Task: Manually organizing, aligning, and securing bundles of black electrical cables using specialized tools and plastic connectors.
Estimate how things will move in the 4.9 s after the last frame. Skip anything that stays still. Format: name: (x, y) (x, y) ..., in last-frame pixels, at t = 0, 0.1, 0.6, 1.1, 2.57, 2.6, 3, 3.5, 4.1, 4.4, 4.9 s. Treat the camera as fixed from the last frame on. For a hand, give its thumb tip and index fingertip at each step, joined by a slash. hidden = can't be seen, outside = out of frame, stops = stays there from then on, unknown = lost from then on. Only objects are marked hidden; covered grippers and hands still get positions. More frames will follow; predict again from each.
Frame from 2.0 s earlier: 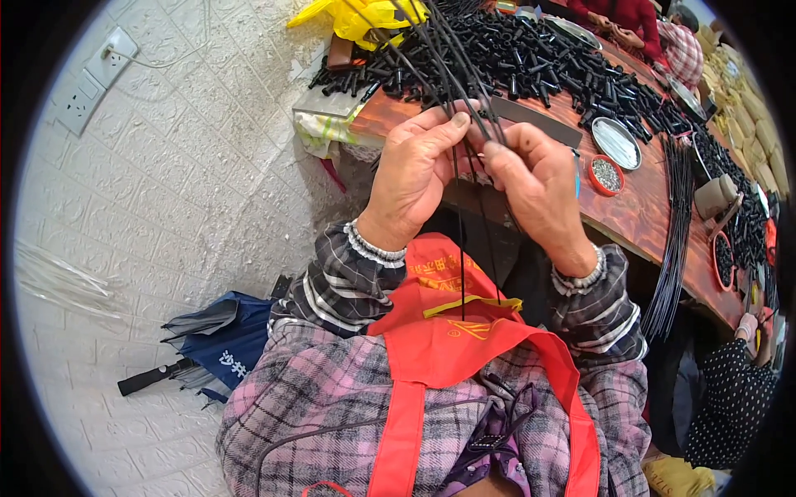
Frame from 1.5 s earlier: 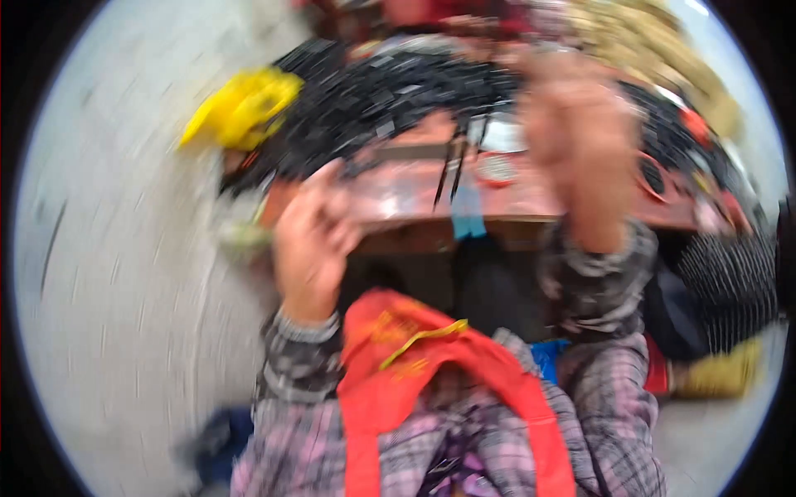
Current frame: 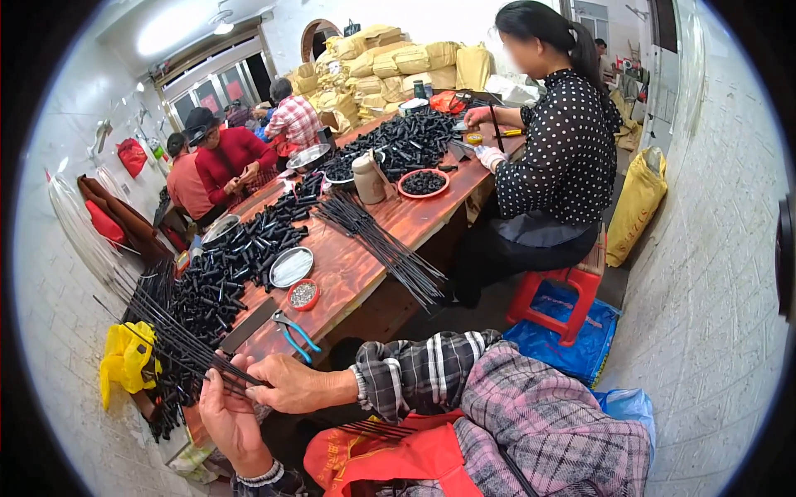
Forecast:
bundle of black umbrella ribs: (230, 370) (231, 377) (233, 339) (237, 389) (198, 427) (197, 428) (190, 430) (200, 408) (198, 405) (200, 399) (205, 392)
single black umbrella rib: hidden hidden hidden hidden hidden hidden (330, 198) (224, 361) (202, 388) hidden hidden
left hand: (221, 386)/(229, 369) (217, 391)/(225, 372) (212, 413)/(222, 394) (200, 382)/(209, 353) unknown
right hand: (262, 405)/(270, 405) (260, 403)/(268, 402) (233, 362)/(251, 370) (265, 419)/(273, 421) (390, 244)/(395, 232) (389, 241)/(395, 230) (358, 190)/(360, 195) (233, 316)/(234, 313) (213, 385)/(214, 377) (243, 405)/(247, 405) (254, 418)/(258, 431)

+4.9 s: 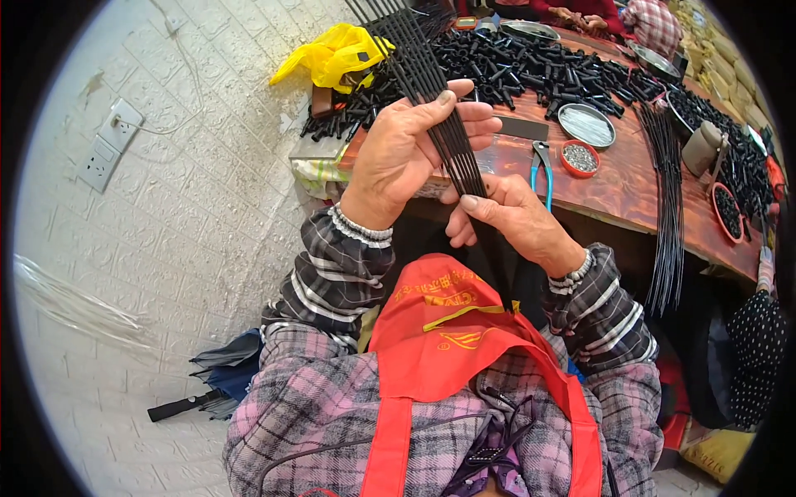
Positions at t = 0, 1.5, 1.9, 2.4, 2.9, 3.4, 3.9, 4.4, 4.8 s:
bundle of black umbrella ribs: (450, 137) (487, 136) (498, 113) (508, 129) (508, 131) (495, 128) (498, 158) (476, 169) (474, 159)
left hand: (460, 104)/(477, 96) (499, 183)/(507, 168) (508, 147)/(518, 135) (519, 166)/(527, 156) (519, 174)/(527, 163) (505, 180)/(512, 172) (453, 182)/(460, 176) (467, 140)/(474, 120) (474, 89)/(495, 76)
right hand: (475, 203)/(459, 213) (485, 236)/(487, 235) (498, 202)/(501, 202) (507, 218)/(512, 219) (504, 222)/(514, 223) (499, 230)/(508, 228) (506, 236)/(514, 235) (490, 265)/(492, 263) (484, 271)/(486, 268)

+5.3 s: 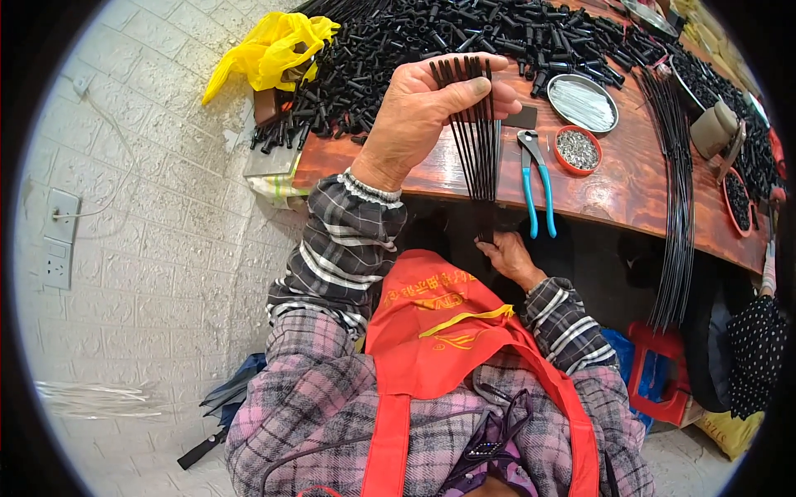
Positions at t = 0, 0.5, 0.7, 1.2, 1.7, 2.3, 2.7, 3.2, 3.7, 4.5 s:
bundle of black umbrella ribs: (476, 149) (484, 145) (485, 148) (491, 156) (463, 161) (459, 165) (462, 157) (467, 157) stops
thin silver wire: hidden hidden hidden hidden hidden hidden (560, 78) (499, 77) stops
left hand: (493, 87)/(509, 70) (505, 79)/(525, 75) (506, 78)/(524, 75) (526, 115)/(542, 111) (495, 118)/(515, 114) (469, 133)/(491, 123) (481, 106)/(502, 100) (490, 101)/(510, 97) stops
right hand: (489, 256)/(488, 251) (493, 253)/(492, 247) (500, 259)/(503, 249) (527, 127)/(505, 70) (537, 70)/(503, 30) (591, 118)/(589, 116) (581, 92)/(578, 97) (547, 103)/(523, 87) (563, 96)/(523, 68) (559, 106)/(520, 74)

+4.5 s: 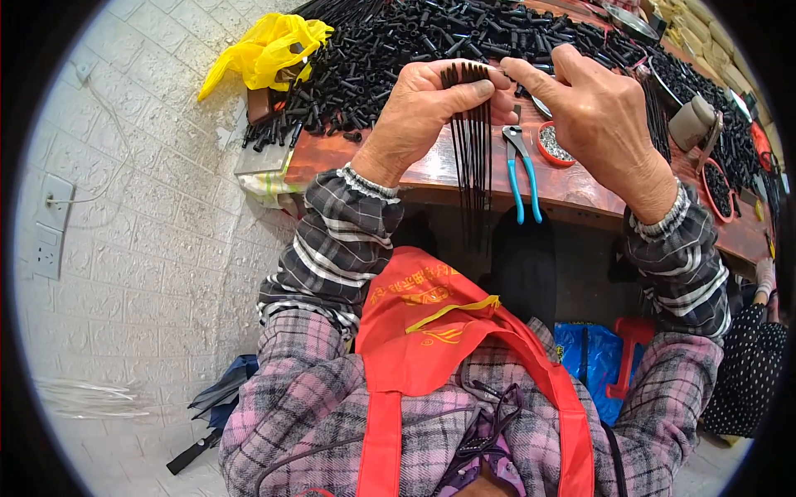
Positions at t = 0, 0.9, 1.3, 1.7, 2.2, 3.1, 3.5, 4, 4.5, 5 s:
thin silver wire: (500, 66) (496, 63) (496, 68) (493, 65) (495, 68) (498, 71) (499, 74) (494, 75) (468, 71) (467, 108)
left hand: (497, 92)/(513, 90) (498, 90)/(513, 89) (500, 92)/(516, 93) (497, 93)/(513, 94) (504, 96)/(517, 93) (511, 89)/(522, 97) (520, 94)/(523, 102) (526, 104)/(532, 108) (513, 95)/(525, 98) (462, 110)/(476, 90)
right hand: (556, 99)/(522, 68) (553, 85)/(519, 68) (543, 85)/(518, 72) (537, 87)/(512, 70) (548, 85)/(518, 67) (548, 90)/(519, 75) (545, 92)/(520, 77) (532, 89)/(502, 57) (542, 168)/(545, 146) (461, 195)/(464, 182)

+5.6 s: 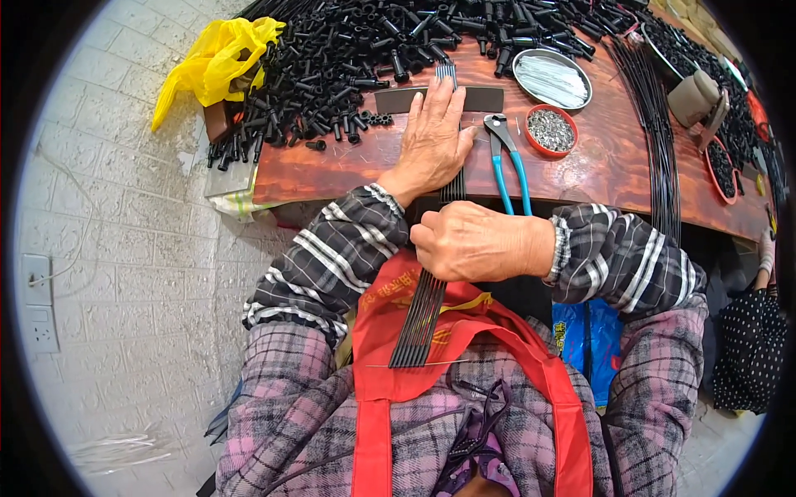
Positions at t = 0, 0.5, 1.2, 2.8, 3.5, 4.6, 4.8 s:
thin silver wire: (417, 365) (414, 369) (429, 383) (432, 272) (419, 335) (428, 157) (429, 198)
left hand: (482, 142)/(468, 99) (484, 152)/(471, 105) (484, 157)/(469, 108) (486, 176)/(471, 121) stops
right hand: (455, 274)/(457, 264) (452, 276)/(455, 265) (472, 277)/(461, 258) (439, 82)/(447, 90) (449, 91)/(443, 95) (534, 88)/(530, 83) (497, 93)/(482, 86)

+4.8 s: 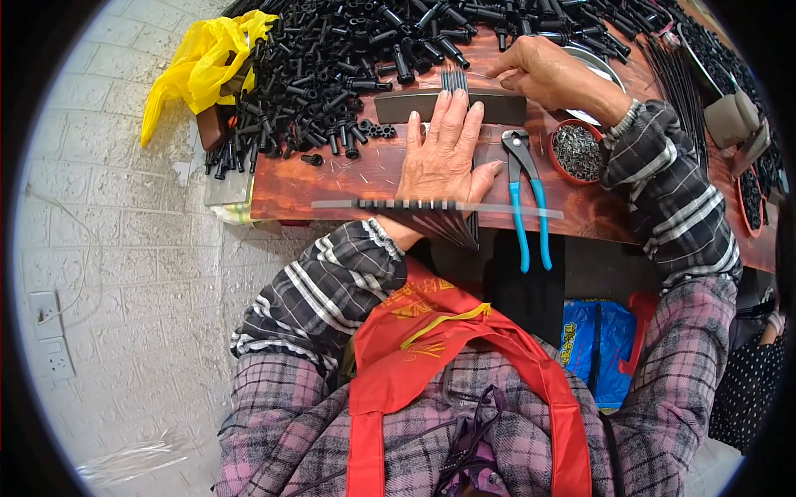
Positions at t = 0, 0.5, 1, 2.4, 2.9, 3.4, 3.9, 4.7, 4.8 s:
thin silver wire: (483, 75) (478, 73) (474, 76) (467, 70) stops
right hand: (516, 88)/(499, 78) (514, 85)/(488, 71) (514, 88)/(488, 74) (504, 84)/(483, 76) stops

